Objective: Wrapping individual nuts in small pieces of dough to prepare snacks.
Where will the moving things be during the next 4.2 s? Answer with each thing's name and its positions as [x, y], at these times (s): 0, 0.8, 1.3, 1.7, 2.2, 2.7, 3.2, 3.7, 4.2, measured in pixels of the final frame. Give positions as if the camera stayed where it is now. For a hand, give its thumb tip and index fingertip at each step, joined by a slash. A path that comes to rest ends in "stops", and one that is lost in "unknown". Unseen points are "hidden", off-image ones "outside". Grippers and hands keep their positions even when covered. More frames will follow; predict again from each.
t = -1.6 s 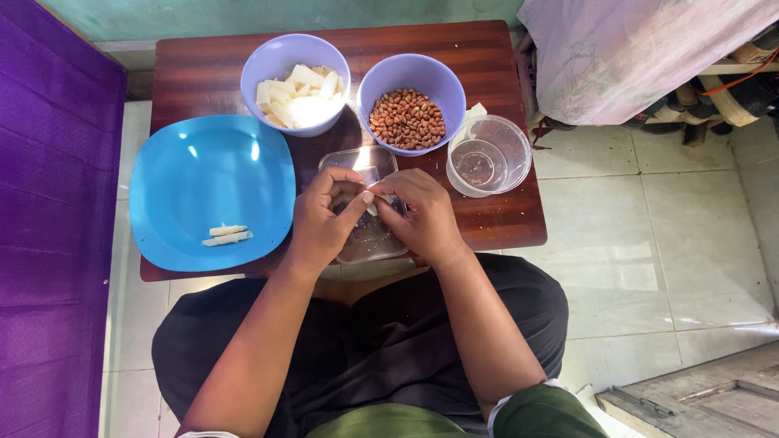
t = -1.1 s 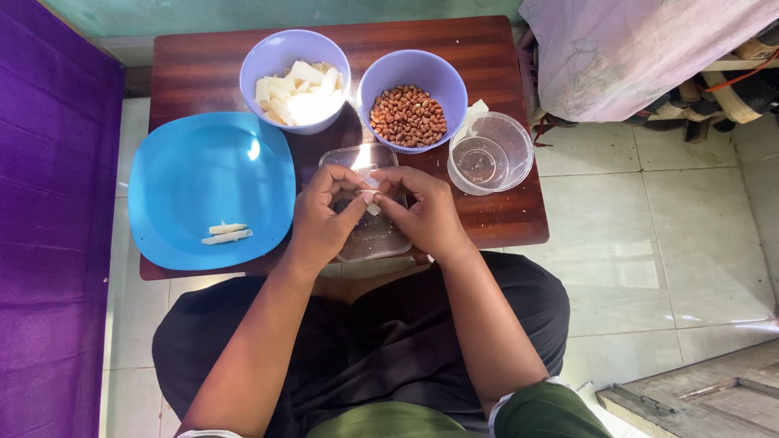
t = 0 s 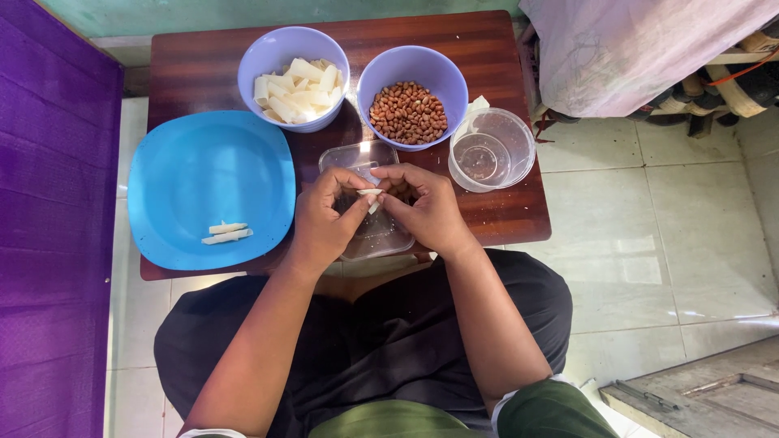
right hand: [380, 199]/[373, 175] [382, 199]/[373, 175] [380, 201]/[373, 176] [373, 204]/[370, 175] [374, 200]/[371, 178] [371, 196]/[372, 182] [373, 198]/[373, 185] [371, 199]/[370, 194] [372, 199]/[375, 169]

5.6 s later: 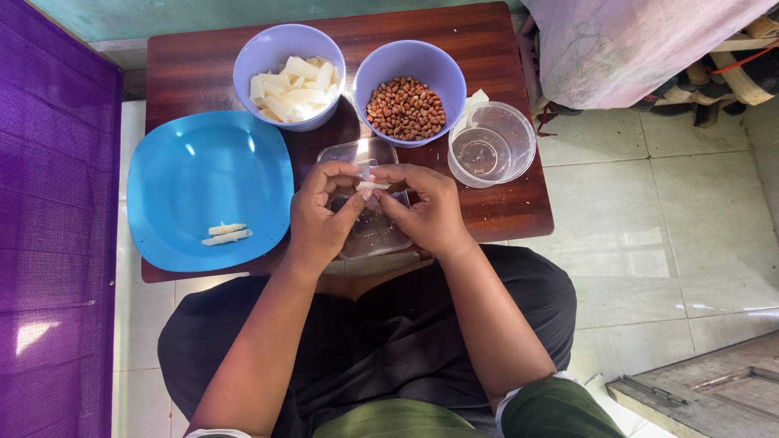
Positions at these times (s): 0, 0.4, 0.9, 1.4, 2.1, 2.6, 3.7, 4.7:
right hand: [373, 194]/[372, 174] [375, 190]/[369, 177] [374, 194]/[373, 172] [375, 192]/[372, 179] [371, 197]/[369, 180] [368, 199]/[369, 187] [371, 199]/[373, 190] [375, 194]/[378, 169]

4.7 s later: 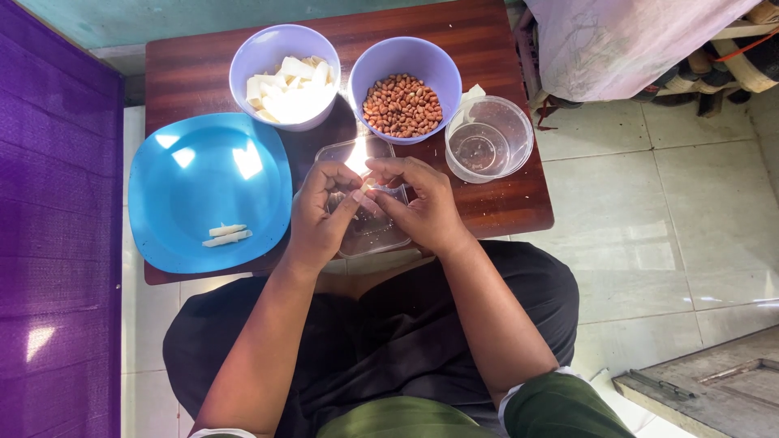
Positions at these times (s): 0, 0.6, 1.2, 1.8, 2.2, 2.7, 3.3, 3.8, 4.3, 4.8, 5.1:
right hand: [367, 191]/[368, 166] [367, 192]/[365, 169] [364, 193]/[363, 166] [367, 192]/[365, 184] stops

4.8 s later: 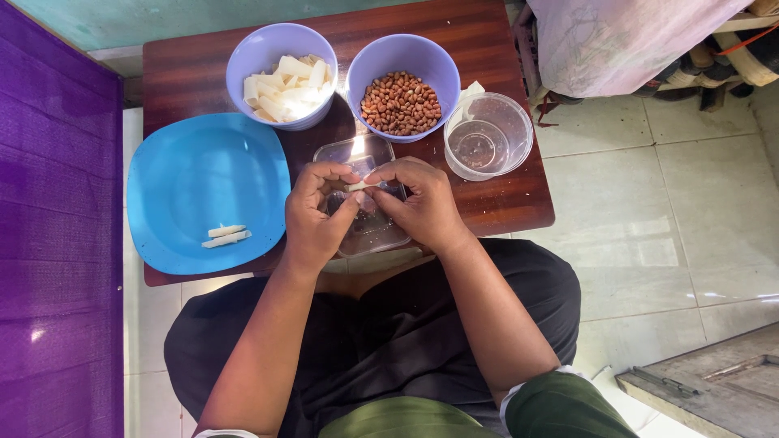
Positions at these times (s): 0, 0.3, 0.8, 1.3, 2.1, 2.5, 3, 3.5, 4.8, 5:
left hand: [363, 195]/[350, 173] [363, 193]/[349, 174] [360, 194]/[346, 173] [360, 192]/[333, 164] [362, 192]/[350, 171] [360, 193]/[346, 174] [365, 191]/[360, 175] [368, 195]/[367, 181] [368, 194]/[351, 168] [370, 194]/[360, 186]
right hand: [370, 191]/[369, 185] [369, 192]/[367, 185] [367, 189]/[363, 183] [370, 191]/[367, 186] [370, 190]/[369, 184] [370, 192]/[367, 186] [365, 192]/[364, 165] [370, 195]/[365, 157] [371, 196]/[369, 177] [373, 192]/[371, 179]

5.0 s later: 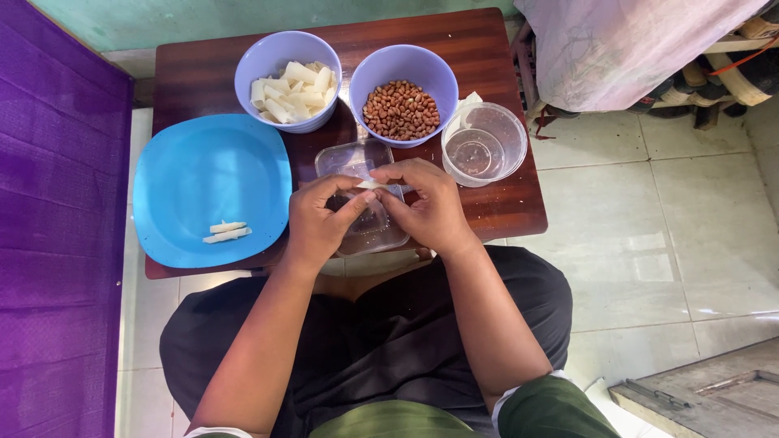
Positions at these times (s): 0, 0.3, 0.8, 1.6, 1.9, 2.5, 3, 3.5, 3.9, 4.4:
left hand: [372, 195]/[363, 187] [369, 191]/[364, 182] [371, 194]/[364, 184] [370, 195]/[366, 184] [373, 194]/[369, 184] [374, 197]/[365, 167] [367, 192]/[365, 165] [362, 193]/[363, 176] stops

